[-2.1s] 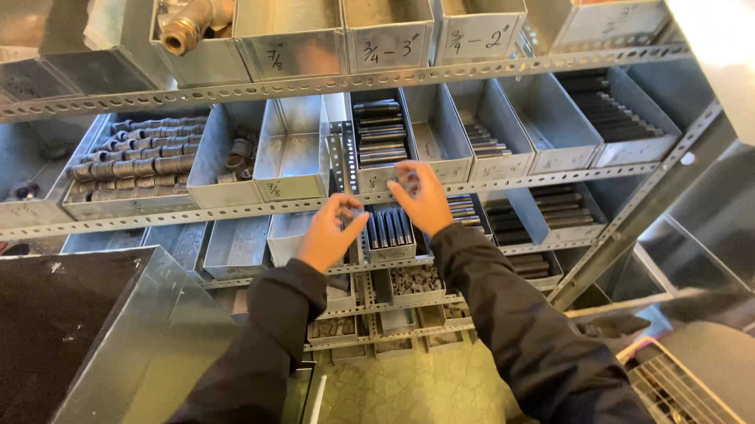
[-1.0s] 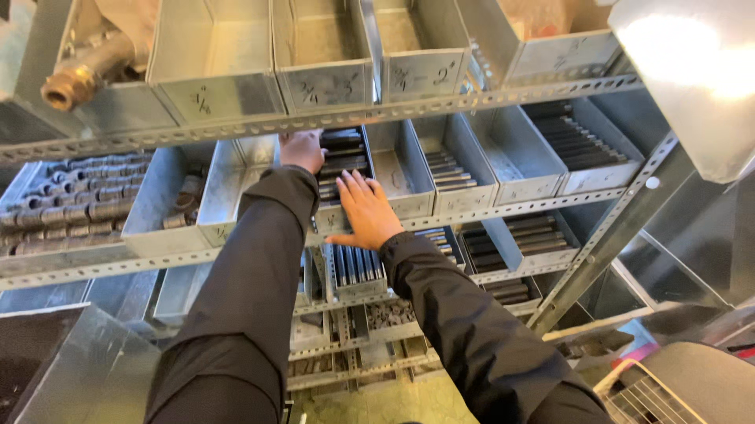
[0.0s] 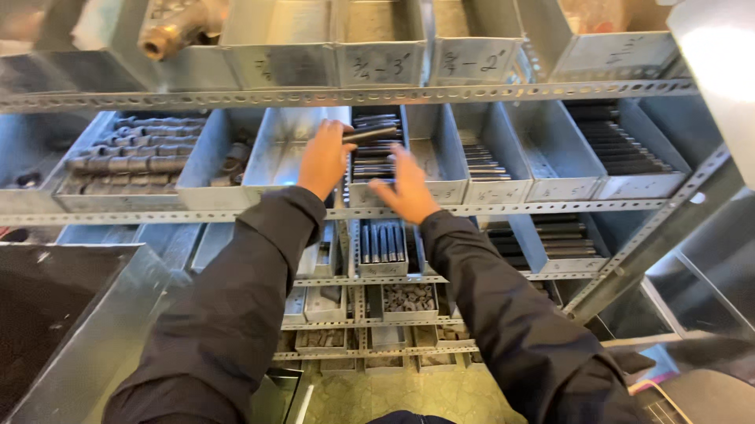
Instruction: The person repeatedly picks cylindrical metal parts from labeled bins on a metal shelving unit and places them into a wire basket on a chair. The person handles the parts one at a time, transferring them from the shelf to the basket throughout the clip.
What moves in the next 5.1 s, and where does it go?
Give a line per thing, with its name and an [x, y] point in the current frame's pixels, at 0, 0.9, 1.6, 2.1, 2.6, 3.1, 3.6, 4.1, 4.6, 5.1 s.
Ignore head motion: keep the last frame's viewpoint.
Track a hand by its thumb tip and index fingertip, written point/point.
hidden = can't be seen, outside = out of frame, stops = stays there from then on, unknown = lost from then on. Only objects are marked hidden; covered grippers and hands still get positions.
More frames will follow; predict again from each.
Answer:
dark threaded metal pipe nipple: [369, 134] [387, 348] outside outside outside outside outside outside outside outside
left hand: [353, 144]/[349, 130] [356, 358]/[359, 335] outside/[434, 415] outside outside outside outside outside outside outside
right hand: [370, 184]/[391, 146] [418, 357]/[410, 333] outside outside outside outside outside outside outside outside

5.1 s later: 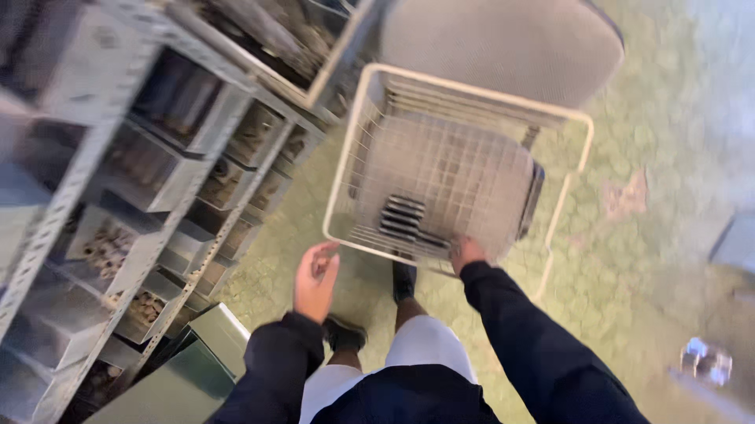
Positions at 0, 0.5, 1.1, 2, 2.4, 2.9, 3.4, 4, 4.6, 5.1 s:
left hand: [337, 257]/[333, 244] outside/[40, 413] outside outside outside outside outside outside outside outside
right hand: [450, 247]/[453, 233] [257, 337]/[251, 256] outside outside outside outside outside outside outside outside

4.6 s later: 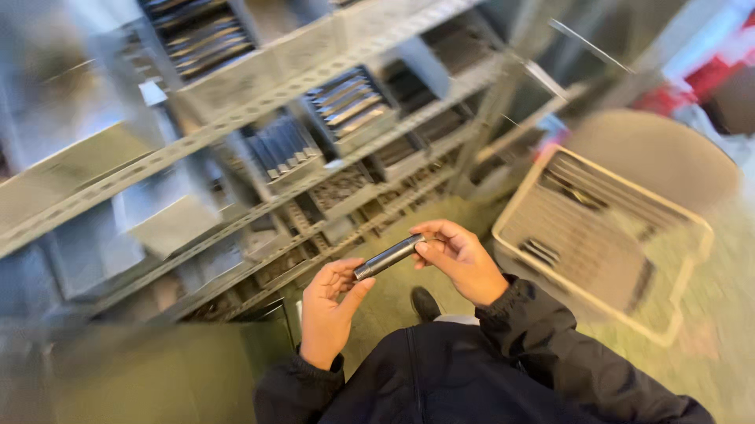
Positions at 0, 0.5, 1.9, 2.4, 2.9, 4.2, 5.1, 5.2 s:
dark threaded metal pipe nipple: [388, 257] [489, 284] [567, 278] [538, 291] [546, 288] [595, 255] hidden hidden
left hand: [370, 281]/[364, 263] [483, 301]/[479, 282] [565, 275]/[551, 266] [552, 280]/[546, 275] [558, 276]/[552, 271] [539, 251]/[532, 238] [302, 261]/[283, 234] [273, 255]/[255, 227]
right hand: [420, 248]/[412, 234] [509, 281]/[498, 271] [571, 292]/[570, 290] [549, 296]/[550, 294] [559, 295]/[554, 291] [550, 259]/[549, 249] [377, 218]/[358, 171] [345, 214]/[330, 163]

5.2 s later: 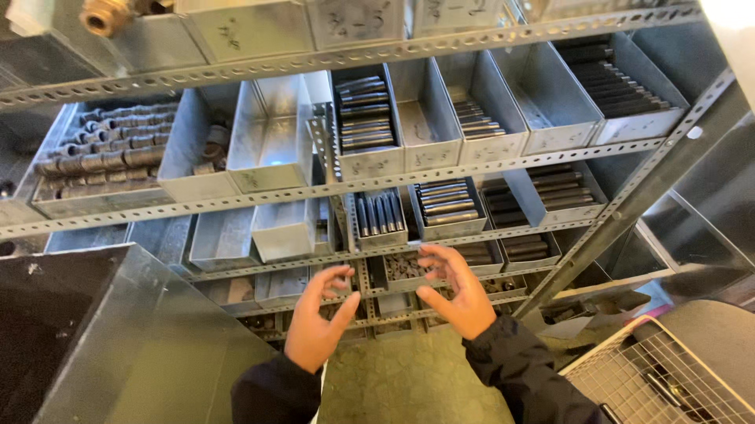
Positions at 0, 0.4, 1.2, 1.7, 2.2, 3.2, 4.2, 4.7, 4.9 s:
dark threaded metal pipe nipple: hidden hidden hidden hidden [359, 90] [359, 229] [511, 378] outside outside
left hand: [356, 296]/[350, 270] [348, 210]/[340, 191] [353, 116]/[350, 104] [351, 113]/[340, 98] [342, 100]/[340, 99] [339, 240]/[339, 223] [483, 375]/[481, 353] [632, 423]/[631, 406] outside/[631, 423]
right hand: [420, 288]/[423, 246] [376, 219]/[389, 187] [360, 158]/[377, 121] [358, 165]/[375, 119] [354, 165]/[372, 119] [394, 232]/[391, 218] [544, 403]/[538, 384] outside outside

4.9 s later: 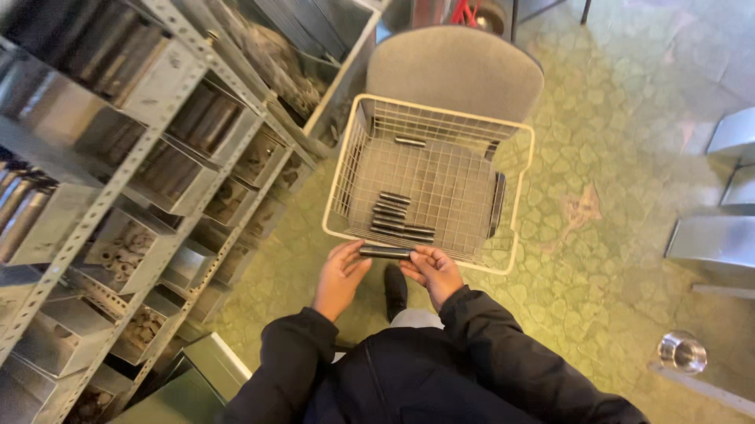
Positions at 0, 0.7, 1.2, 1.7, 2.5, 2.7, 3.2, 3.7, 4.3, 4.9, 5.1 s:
dark threaded metal pipe nipple: [386, 252] [420, 220] [424, 225] [419, 229] [421, 219] stops
left hand: [366, 264]/[360, 243] [405, 238]/[400, 215] [387, 249]/[390, 235] [377, 253]/[382, 237] [370, 270]/[374, 255] [366, 272]/[368, 256] [276, 294]/[243, 266] outside outside outside outside
right hand: [414, 256]/[414, 249] [431, 236]/[435, 233] [431, 229]/[437, 226] [430, 238]/[435, 233] [426, 238]/[426, 224] [434, 237]/[437, 221] [360, 236]/[373, 208] [122, 332]/[108, 301] outside outside outside

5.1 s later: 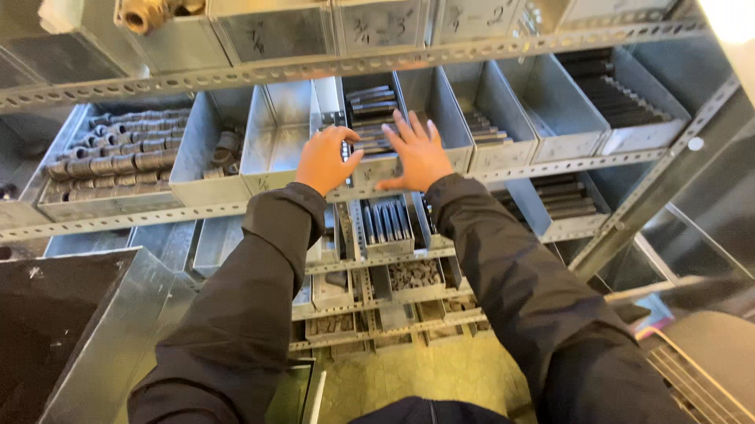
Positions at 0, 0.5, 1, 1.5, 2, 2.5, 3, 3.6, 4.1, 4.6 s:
dark threaded metal pipe nipple: hidden hidden hidden [372, 106] [361, 108] [372, 224] [393, 338] [526, 398] outside outside
left hand: [360, 153]/[359, 140] [365, 125]/[362, 107] [355, 113]/[349, 104] [354, 109]/[352, 102] [341, 122]/[329, 112] [347, 239]/[348, 223] [364, 354]/[365, 327] [495, 410]/[492, 384] outside outside
right hand: [380, 188]/[384, 128] [377, 191]/[381, 134] [377, 189]/[381, 135] [376, 191]/[379, 137] [368, 191]/[389, 122] [403, 226]/[403, 202] [427, 351]/[425, 326] [563, 417]/[564, 395] outside outside

